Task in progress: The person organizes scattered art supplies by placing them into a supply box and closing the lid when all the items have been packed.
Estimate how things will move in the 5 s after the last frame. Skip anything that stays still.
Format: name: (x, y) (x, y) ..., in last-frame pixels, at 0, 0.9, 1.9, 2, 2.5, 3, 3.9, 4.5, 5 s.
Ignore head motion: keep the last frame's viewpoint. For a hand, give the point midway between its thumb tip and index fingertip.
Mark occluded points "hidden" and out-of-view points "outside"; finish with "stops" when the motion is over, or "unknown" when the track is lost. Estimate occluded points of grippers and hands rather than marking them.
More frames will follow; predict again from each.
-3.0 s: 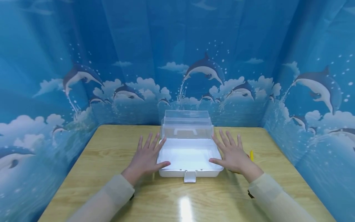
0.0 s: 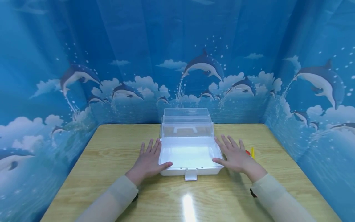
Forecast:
yellow paintbrush: (254, 154) (254, 154) (254, 154) (254, 154) (254, 154) (254, 154) (257, 165) (258, 163) (255, 161)
right hand: (214, 149) (237, 147) (255, 158) (255, 160) (254, 166) (254, 167) (257, 165) (260, 164) (261, 162)

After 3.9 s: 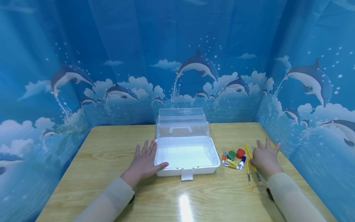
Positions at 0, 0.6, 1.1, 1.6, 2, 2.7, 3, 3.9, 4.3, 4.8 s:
yellow paintbrush: (253, 163) (253, 161) (251, 159) (253, 152) (250, 143) (236, 134) (227, 132) (199, 143) (194, 151) (192, 156)
right hand: (251, 163) (254, 162) (255, 160) (254, 155) (250, 148) (232, 137) (224, 133) (196, 144) (192, 153) (192, 159)

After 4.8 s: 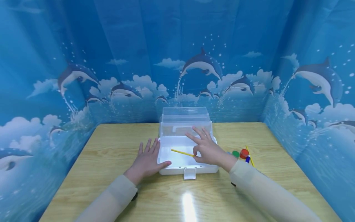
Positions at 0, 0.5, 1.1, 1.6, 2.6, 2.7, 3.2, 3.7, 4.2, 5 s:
right hand: (195, 158) (195, 162) (195, 164) (194, 165) (202, 157) (204, 157) (218, 151) (233, 149) (246, 151) (253, 158)

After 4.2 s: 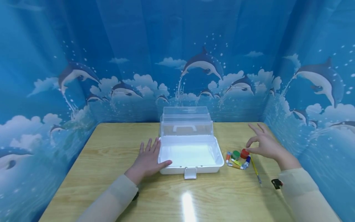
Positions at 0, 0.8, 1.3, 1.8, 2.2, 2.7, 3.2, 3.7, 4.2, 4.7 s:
yellow paintbrush: (254, 166) (254, 166) (254, 166) (254, 166) (256, 165) (256, 164) (255, 163) (257, 158) (255, 152) (249, 143)
right hand: (247, 151) (253, 157) (253, 160) (253, 160) (255, 160) (255, 160) (254, 160) (256, 156) (256, 149) (252, 143)

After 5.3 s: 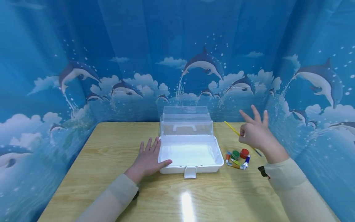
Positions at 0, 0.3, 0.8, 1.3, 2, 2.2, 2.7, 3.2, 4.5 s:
yellow paintbrush: (243, 138) (238, 137) (228, 139) (215, 141) (202, 144) (198, 146) (193, 151) (192, 155) (191, 160)
right hand: (243, 139) (237, 139) (226, 139) (214, 141) (202, 144) (198, 147) (193, 153) (193, 158) (193, 163)

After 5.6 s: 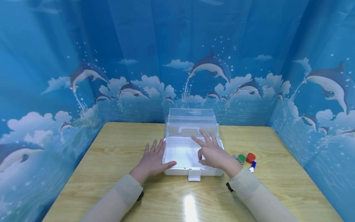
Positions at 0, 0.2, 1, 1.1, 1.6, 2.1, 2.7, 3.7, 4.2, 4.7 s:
right hand: (200, 163) (201, 162) (213, 157) (216, 157) (226, 155) (234, 155) (234, 158) (233, 165) (232, 164) (229, 161)

